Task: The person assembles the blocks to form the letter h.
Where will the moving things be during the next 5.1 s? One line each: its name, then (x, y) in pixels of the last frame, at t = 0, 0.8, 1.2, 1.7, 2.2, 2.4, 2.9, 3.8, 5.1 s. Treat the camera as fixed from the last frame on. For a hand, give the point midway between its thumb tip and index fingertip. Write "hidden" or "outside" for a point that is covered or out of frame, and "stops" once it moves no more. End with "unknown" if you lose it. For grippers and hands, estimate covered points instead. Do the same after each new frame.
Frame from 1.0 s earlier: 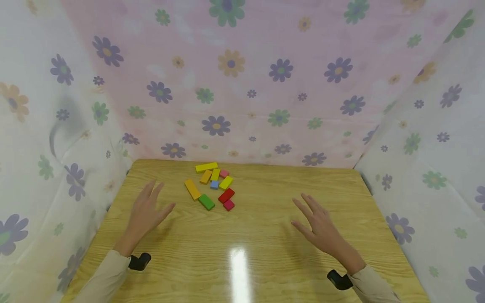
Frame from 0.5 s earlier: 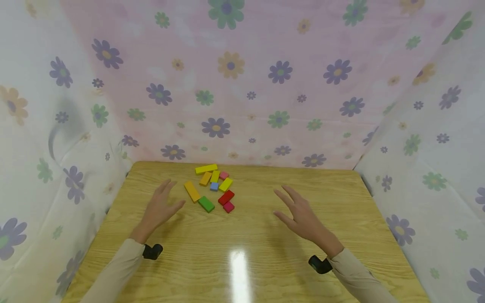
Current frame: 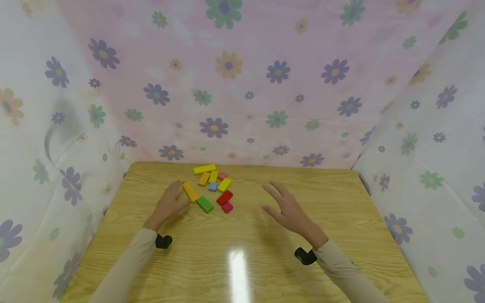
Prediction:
long orange block: (190, 191) (186, 195) (176, 203) (170, 221) (169, 241) (170, 245) (170, 249) (169, 252) (169, 254)
left hand: (192, 192) (189, 195) (179, 204) (171, 224) (171, 244) (172, 248) (172, 252) (176, 254) (175, 256)
right hand: (267, 197) (253, 188) (246, 184) (236, 177) (226, 173) (222, 171) (215, 167) (206, 165) (194, 177)

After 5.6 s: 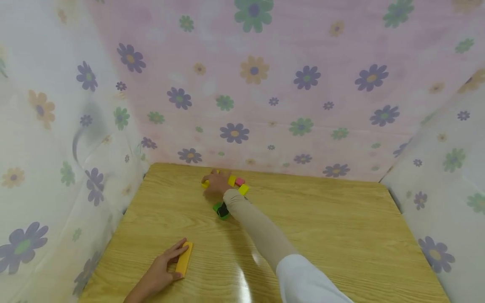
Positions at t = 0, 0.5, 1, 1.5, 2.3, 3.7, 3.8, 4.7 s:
long yellow block: (211, 179) (204, 191) (206, 192) (208, 191) (208, 193) (196, 215) (195, 216) (193, 229)
right hand: (206, 188) (202, 201) (205, 198) (208, 197) (209, 198) (198, 220) (197, 223) (195, 234)

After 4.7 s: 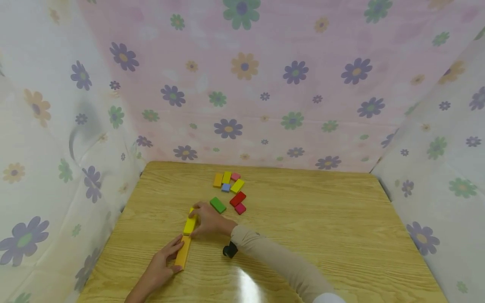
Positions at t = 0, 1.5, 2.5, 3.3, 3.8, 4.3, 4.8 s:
left hand: (187, 256) (190, 247) stops
right hand: (192, 228) (196, 220) (222, 200) (236, 201) stops

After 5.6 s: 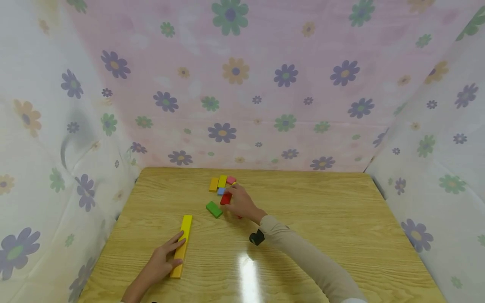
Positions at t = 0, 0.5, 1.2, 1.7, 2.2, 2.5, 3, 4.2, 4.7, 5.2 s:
red block: (226, 199) (220, 197) (210, 199) (203, 200) (196, 203) (191, 206) stops
right hand: (227, 201) (221, 200) (212, 202) (204, 203) (197, 207) (192, 209) (193, 211) (214, 211) (220, 214) (220, 216)

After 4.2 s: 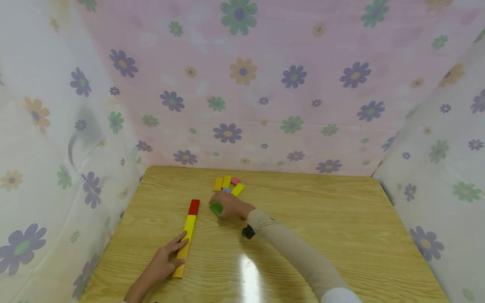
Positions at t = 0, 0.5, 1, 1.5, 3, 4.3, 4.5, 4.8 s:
green block: (217, 209) (220, 212) (222, 213) (222, 212) (207, 198) (196, 194) stops
right hand: (217, 211) (223, 215) (224, 217) (222, 215) (208, 200) (198, 196) stops

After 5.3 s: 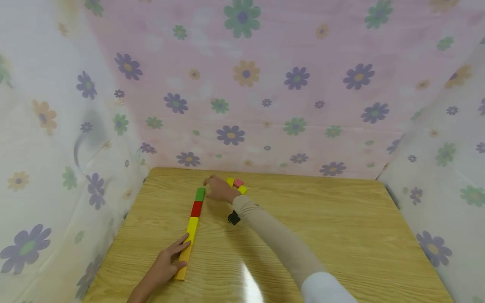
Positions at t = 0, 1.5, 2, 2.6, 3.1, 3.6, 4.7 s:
short yellow block: (242, 190) (242, 190) (242, 195) (241, 197) (235, 204) (233, 214) (228, 249)
right hand: (209, 191) (239, 195) (244, 197) (242, 200) (236, 208) (235, 220) (230, 257)

